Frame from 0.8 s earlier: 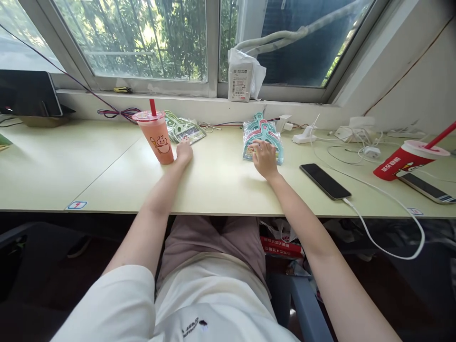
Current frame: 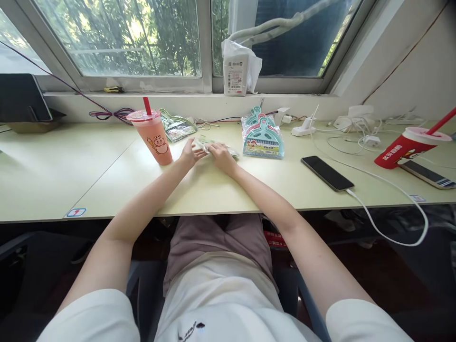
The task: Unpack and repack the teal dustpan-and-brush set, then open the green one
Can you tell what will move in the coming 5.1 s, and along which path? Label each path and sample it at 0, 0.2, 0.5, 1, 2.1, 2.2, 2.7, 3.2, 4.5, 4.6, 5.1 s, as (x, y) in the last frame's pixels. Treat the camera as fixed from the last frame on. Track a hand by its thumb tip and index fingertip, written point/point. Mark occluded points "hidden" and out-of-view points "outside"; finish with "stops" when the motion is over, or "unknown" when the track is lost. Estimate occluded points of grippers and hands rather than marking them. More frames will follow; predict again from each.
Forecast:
green dustpan: (212, 146) (212, 144) (202, 143) (204, 139) (217, 146) (216, 144) (215, 139) (220, 147) (229, 127) (223, 132) (188, 125)
green hand brush with grey bristles: (212, 146) (210, 144) (202, 142) (205, 140) (219, 146) (217, 145) (216, 139) (222, 145) (231, 128) (224, 133) (195, 132)
clear plastic wrapper: (213, 147) (213, 145) (203, 145) (205, 140) (216, 145) (214, 143) (213, 140) (209, 149) (185, 142) stops
colorful paper label card: (212, 144) (219, 146) (207, 149) (211, 146) (227, 150) (225, 148) (223, 146) (227, 148) (237, 139) (231, 144) (220, 175)
right hand: (212, 153)/(201, 150) (208, 156)/(198, 156) (217, 157)/(210, 155) (220, 143)/(221, 144) (229, 141)/(234, 137) (229, 139)/(232, 135) (228, 138)/(230, 127) (231, 137)/(232, 131) (244, 133)/(248, 128) (239, 137)/(242, 130) (222, 153)/(216, 143)

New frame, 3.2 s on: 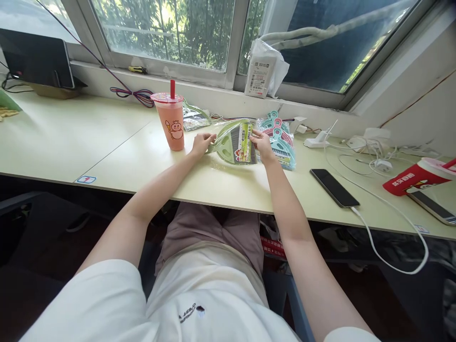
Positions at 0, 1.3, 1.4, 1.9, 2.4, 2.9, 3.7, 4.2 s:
green dustpan: (232, 143) (244, 125) (237, 129) (206, 115) (225, 127) (229, 132) (219, 159) (213, 158)
green hand brush with grey bristles: (234, 142) (246, 126) (238, 130) (211, 123) (229, 130) (233, 140) (263, 194) (266, 194)
clear plastic wrapper: (225, 141) (205, 128) stops
colorful paper label card: (244, 143) (256, 135) (250, 138) (234, 166) (234, 166) (234, 166) (234, 166) hidden
left hand: (217, 132)/(215, 137) (214, 131)/(221, 142) (215, 128)/(225, 142) (196, 118)/(198, 124) (220, 132)/(218, 130) (219, 127)/(221, 123) (227, 143)/(230, 143) (263, 157)/(262, 147)
right hand: (246, 134)/(247, 129) (259, 133)/(263, 128) (253, 136)/(257, 130) (234, 149)/(230, 138) (224, 137)/(226, 126) (232, 128)/(236, 133) (260, 175)/(262, 176) (280, 163)/(292, 151)

